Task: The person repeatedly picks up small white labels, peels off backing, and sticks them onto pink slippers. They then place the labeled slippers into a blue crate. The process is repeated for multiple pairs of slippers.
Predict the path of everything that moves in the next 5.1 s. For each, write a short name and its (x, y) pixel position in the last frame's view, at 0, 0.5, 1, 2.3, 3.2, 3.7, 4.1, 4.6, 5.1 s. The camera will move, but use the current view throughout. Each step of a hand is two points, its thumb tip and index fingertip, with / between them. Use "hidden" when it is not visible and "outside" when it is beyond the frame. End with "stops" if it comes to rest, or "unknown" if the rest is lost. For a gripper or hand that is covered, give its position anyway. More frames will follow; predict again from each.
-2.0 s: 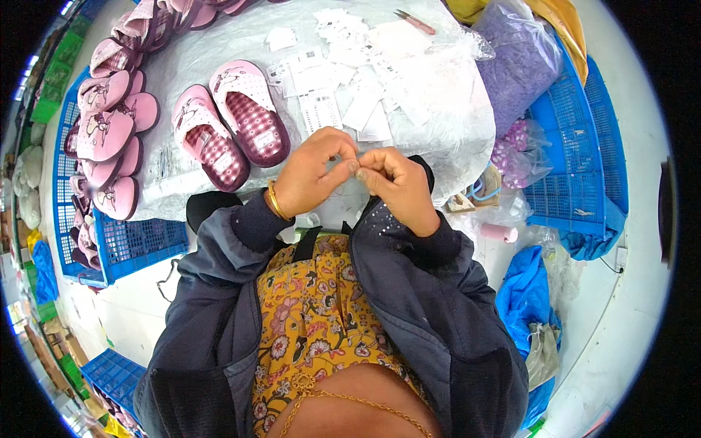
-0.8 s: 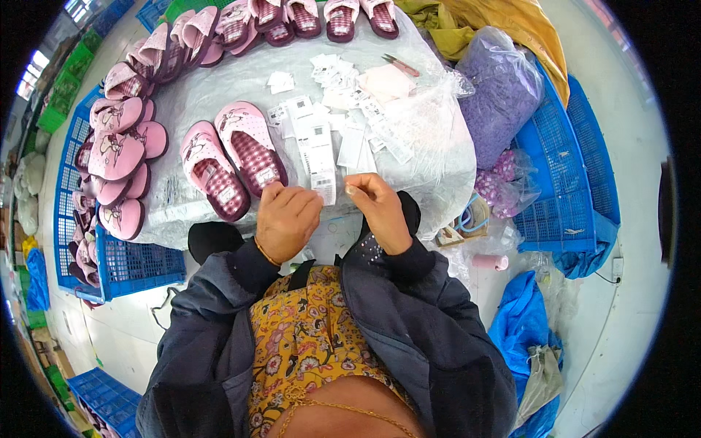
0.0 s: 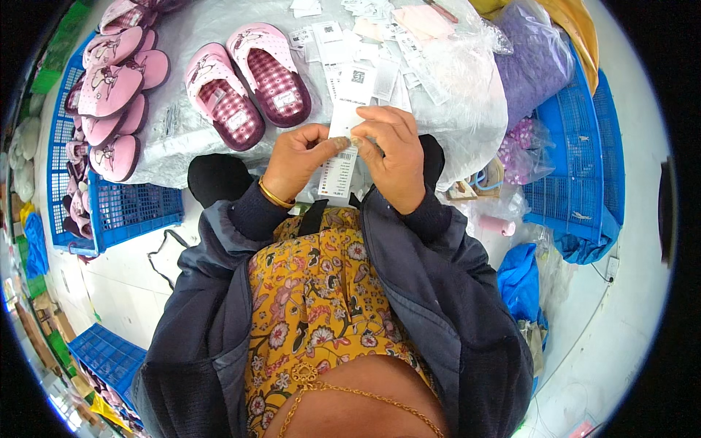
long white label with QR code: (345, 129) (347, 143) (339, 155) (360, 152) (388, 134) (379, 138) (369, 163) (349, 168) (372, 160)
white printed label: hidden hidden hidden hidden (376, 82) (384, 107) (375, 124) (362, 135) (357, 145)
left hand: (341, 145)/(338, 149) (347, 156)/(339, 151) (337, 137)/(338, 135) (356, 137)/(353, 134) (378, 80)/(364, 77) (375, 113)/(374, 103) (375, 122)/(376, 123) (356, 130)/(355, 130) (364, 62)/(360, 48)
right hand: (360, 139)/(362, 132) (358, 153)/(361, 145) (368, 143)/(370, 130) (366, 150)/(369, 139) (409, 123)/(409, 116) (398, 112)/(403, 99) (386, 132)/(387, 124) (369, 138)/(373, 122) (381, 129)/(382, 118)

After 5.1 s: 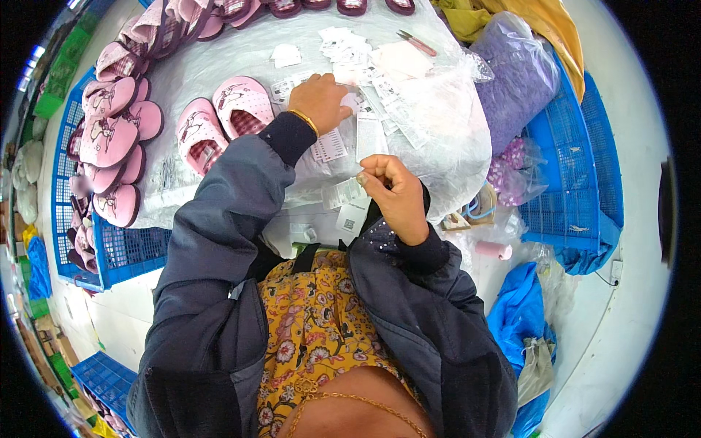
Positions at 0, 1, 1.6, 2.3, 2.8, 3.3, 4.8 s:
pink slipper with plaid insole: (203, 138) (203, 138) (203, 138) (203, 138) (203, 138) (220, 159) (233, 160)
pink slipper with plaid insole: (245, 112) (245, 112) (245, 112) (245, 112) (245, 112) (245, 112) (256, 121)
long white label with QR code: (353, 210) (351, 201) (344, 201) (329, 213) (315, 212) (278, 234) (281, 216)
white printed label: (340, 195) (332, 183) (342, 177) hidden hidden (271, 241) (269, 224)
small white printed tag: (348, 103) (352, 119) (356, 148) (338, 172) (310, 178) (275, 205) hidden
left hand: (345, 109)/(341, 93) (334, 124)/(333, 121) (342, 155)/(346, 147) (327, 171)/(323, 166) (302, 180)/(300, 174) (219, 150)/(226, 135) (244, 137)/(248, 131)
right hand: (361, 178)/(363, 167) (361, 154)/(369, 134) (363, 155)/(362, 146) (350, 183)/(349, 172) (319, 181)/(317, 176) (306, 220)/(307, 216) (260, 143)/(266, 131)

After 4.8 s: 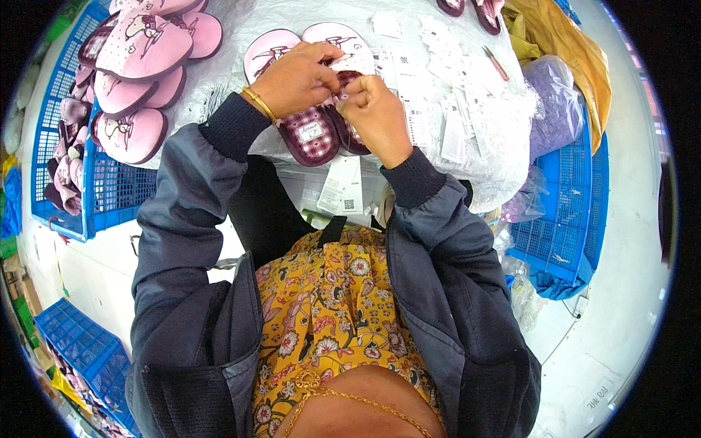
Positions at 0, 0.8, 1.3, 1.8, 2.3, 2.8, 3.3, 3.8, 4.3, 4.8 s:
pink slipper with plaid insole: (296, 112) (296, 111) (298, 107) (297, 107) (299, 107) (299, 100) (299, 99) (297, 100) (286, 87) (286, 87)
long white label with QR code: (346, 187) (331, 185) (337, 189) (338, 189) (336, 191) (341, 186) (340, 179) (344, 120) (366, 129) (367, 129)
white printed label: (331, 193) (311, 180) (309, 172) (308, 173) (306, 172) (311, 172) hidden hidden hidden hidden
left hand: (323, 91)/(330, 86) (320, 71)/(324, 64) (294, 96)/(311, 83) (298, 96)/(312, 87) (304, 88)/(310, 79) (299, 77)/(304, 68) (308, 81)/(311, 72) (308, 85)/(310, 77) (305, 76)/(312, 80) (328, 92)/(334, 88)
right hand: (344, 103)/(352, 93) (338, 85)/(334, 82) (330, 112)/(334, 94) (326, 108)/(330, 92) (320, 100)/(328, 88) (350, 176)/(373, 159) (367, 170)/(378, 158) (356, 127)/(358, 116) (378, 113)/(388, 77) (373, 95)/(374, 77)

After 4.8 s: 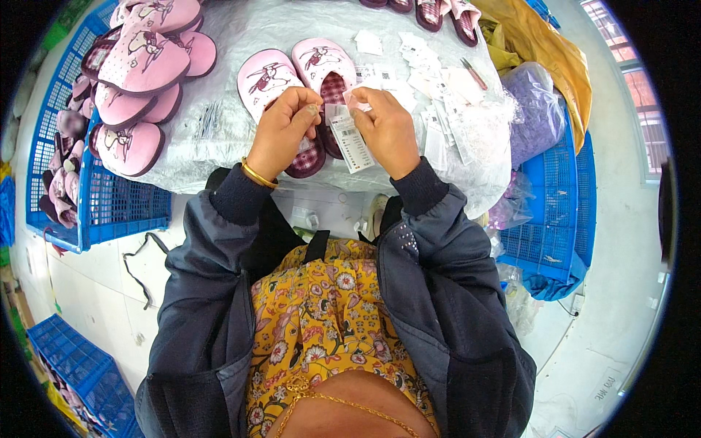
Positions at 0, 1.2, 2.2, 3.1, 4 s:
long white label with QR code: (352, 142) (339, 149) (329, 150) (325, 153) (328, 156)
left hand: (314, 108)/(321, 104) (319, 114)/(322, 111) (323, 113)/(324, 108) (333, 121)/(332, 114) (329, 124)/(330, 116)
right hand: (357, 110)/(357, 93) (344, 109)/(343, 102) (349, 114)/(352, 109) (348, 118)/(352, 103) (341, 125)/(343, 108)

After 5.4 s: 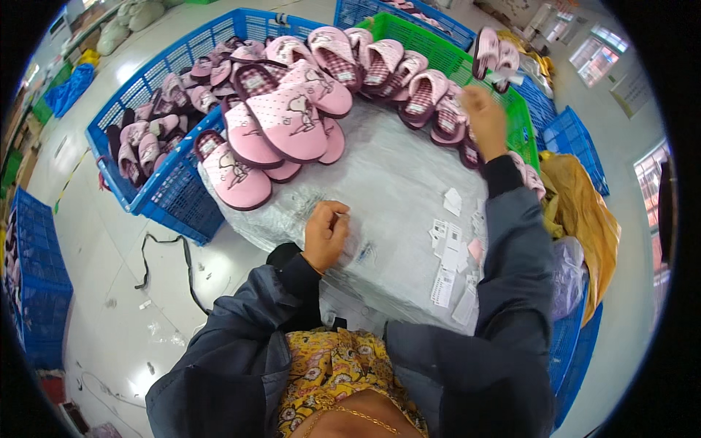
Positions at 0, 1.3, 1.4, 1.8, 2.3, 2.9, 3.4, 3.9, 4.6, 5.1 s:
pink slipper with plaid insole: (280, 115) (399, 203) (402, 216) (401, 218) (406, 220) (410, 225) stops
pink slipper with plaid insole: (315, 87) (383, 175) (381, 192) (381, 201) (383, 207) (375, 221) stops
pale pink paper label: hidden hidden (508, 258) (508, 258) (507, 257) (509, 262) (469, 322) (517, 323) (507, 328) (506, 326)
left hand: (342, 218)/(342, 212) (378, 176)/(388, 175) (387, 192)/(399, 192) (379, 222)/(382, 215) (388, 238)/(386, 224) (413, 255)/(412, 243) (453, 281)/(454, 287) (515, 294)/(513, 295) (508, 311)/(503, 312) (506, 311)/(502, 312)
right hand: (459, 93)/(464, 88) (457, 265)/(461, 257) (469, 267)/(475, 259) (498, 249)/(504, 244) (497, 250)/(498, 250) (501, 251)/(501, 251) (453, 319)/(459, 313) (473, 367)/(493, 372) (460, 347)/(461, 345) (438, 388)/(432, 387)

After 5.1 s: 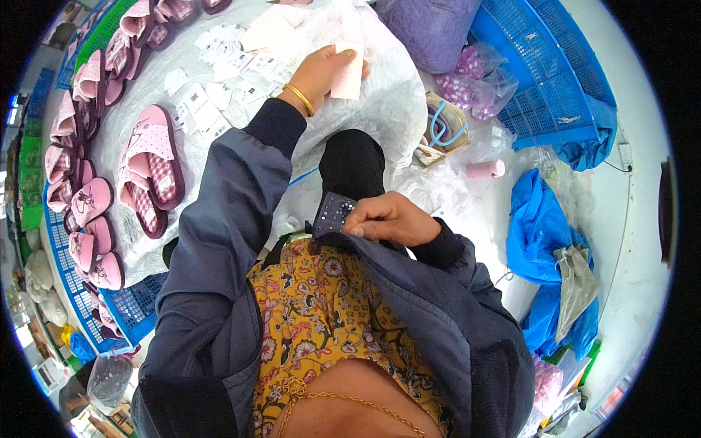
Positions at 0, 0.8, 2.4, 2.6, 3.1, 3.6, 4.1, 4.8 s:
pale pink paper label: (348, 71) (298, 166) (242, 165) (246, 178) (244, 176) (251, 176) (244, 195) (238, 226)
left hand: (353, 53)/(360, 57) (307, 138)/(322, 134) (247, 148)/(243, 134) (264, 163)/(260, 143) (267, 162)/(267, 156) (272, 171)/(271, 163) (268, 178)/(270, 177) (211, 157)/(194, 138)
right hand: (356, 221)/(351, 225) (345, 129)/(344, 119) (299, 159)/(299, 153) (287, 165)/(284, 158) (289, 155)/(292, 132) (291, 157)/(290, 144) (291, 189)/(290, 178) (273, 188)/(273, 183)

